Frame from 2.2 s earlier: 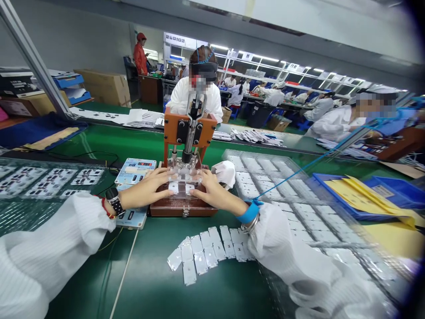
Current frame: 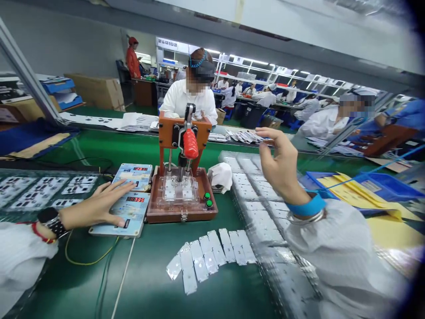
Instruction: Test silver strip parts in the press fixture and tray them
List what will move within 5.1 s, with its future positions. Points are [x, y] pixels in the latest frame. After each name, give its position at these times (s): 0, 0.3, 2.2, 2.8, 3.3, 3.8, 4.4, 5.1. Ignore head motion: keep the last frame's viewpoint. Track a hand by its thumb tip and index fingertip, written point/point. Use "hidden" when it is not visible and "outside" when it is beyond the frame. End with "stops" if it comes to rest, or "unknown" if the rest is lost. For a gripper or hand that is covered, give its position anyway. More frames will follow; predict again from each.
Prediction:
red-handled press lever: [191, 144] [191, 144] hidden hidden hidden [221, 126] [199, 157] [199, 158]
left hand: [127, 221]/[136, 185] [123, 226]/[133, 187] [180, 213]/[185, 197] [167, 204]/[174, 187] [146, 204]/[153, 185] [129, 220]/[137, 186] [132, 225]/[143, 185] [121, 226]/[132, 184]
right hand: [261, 143]/[253, 135] [220, 162]/[210, 139] unknown

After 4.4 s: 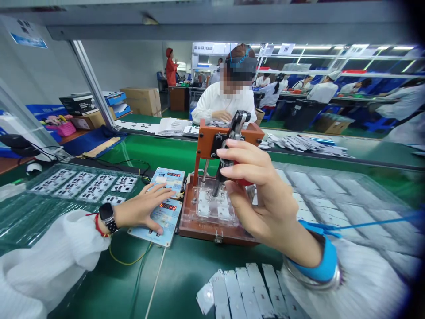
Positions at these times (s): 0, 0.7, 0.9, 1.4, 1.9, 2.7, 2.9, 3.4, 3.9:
red-handled press lever: [244, 174] [245, 175] [246, 176] [246, 175] [239, 175] [224, 162] stops
silver strip part: [221, 300] [221, 300] [221, 300] [221, 300] [221, 300] [221, 300] [221, 300] [221, 300] [223, 308]
left hand: [163, 233]/[175, 192] [153, 231]/[165, 189] [155, 231]/[166, 190] unknown
right hand: [234, 185]/[218, 178] [236, 186]/[219, 176] [235, 186]/[219, 176] [235, 185]/[218, 175] [237, 187]/[219, 174] [348, 207]/[322, 200] [328, 204]/[319, 201] [323, 201]/[322, 201] [323, 200]/[321, 203]

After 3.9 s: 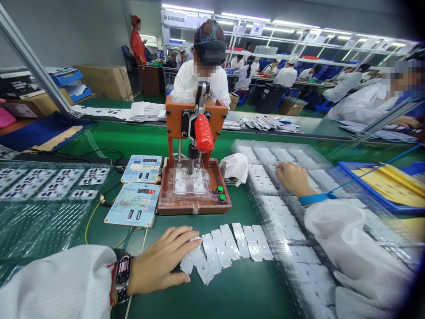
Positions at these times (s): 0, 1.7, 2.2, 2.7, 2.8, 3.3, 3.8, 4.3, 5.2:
red-handled press lever: [204, 134] [204, 134] [204, 134] [214, 142] [214, 141] [218, 94] [227, 55] [225, 35] [215, 146]
silver strip part: [187, 263] hidden hidden hidden hidden hidden [179, 266] [172, 255] [172, 255]
silver strip part: [201, 263] [195, 260] [195, 252] [196, 259] [195, 259] [194, 258] [193, 260] [190, 255] [190, 255]
left hand: [189, 282]/[203, 245] [197, 286]/[202, 248] [202, 268]/[200, 250] [200, 289]/[200, 250] [200, 288]/[200, 250] [200, 288]/[201, 248] [200, 287]/[203, 243] [192, 206]/[192, 185] [140, 211]/[137, 182]
right hand: [278, 168]/[277, 170] [273, 164]/[274, 169] [281, 144]/[274, 144] [189, 150]/[174, 129] [188, 151]/[175, 130] [202, 73]/[182, 56] unknown

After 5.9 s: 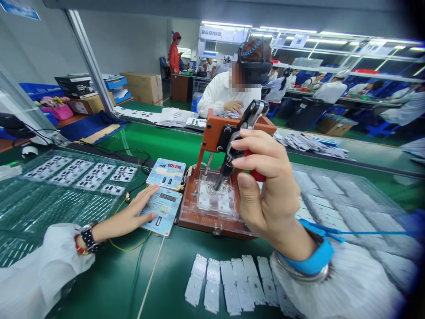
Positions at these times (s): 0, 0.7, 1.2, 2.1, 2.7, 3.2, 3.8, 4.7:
silver strip part: [196, 280] [196, 280] [196, 280] [199, 291] [201, 299] [202, 295] hidden hidden
silver strip part: [212, 285] [212, 285] [212, 285] [213, 293] [214, 293] [215, 289] [214, 289] [210, 295]
left hand: [155, 211]/[158, 187] [153, 215]/[161, 189] outside/[216, 266] outside/[222, 263] outside/[222, 260] outside/[223, 260] outside/[224, 273] outside/[225, 278]

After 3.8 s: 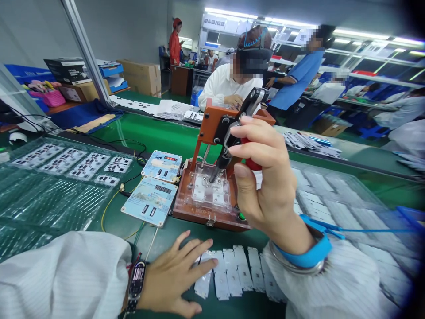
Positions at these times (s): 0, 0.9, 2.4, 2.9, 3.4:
red-handled press lever: [253, 154] [240, 153] [259, 61] stops
silver strip part: [199, 188] [199, 188] [199, 188] [203, 191] [253, 212]
silver strip part: [218, 192] [218, 192] [221, 190] [238, 200] [260, 211]
silver strip part: hidden hidden hidden [181, 203] [205, 193]
silver strip part: [204, 276] [202, 280] [204, 277] [190, 198] [212, 193]
left hand: [192, 314]/[215, 262] [207, 315]/[216, 266] [201, 310]/[211, 264] [190, 211]/[190, 188] [214, 202]/[214, 185]
right hand: [240, 166]/[226, 156] [239, 169]/[230, 156] [217, 198]/[211, 192] [196, 202]/[189, 186] [238, 225]/[233, 204]

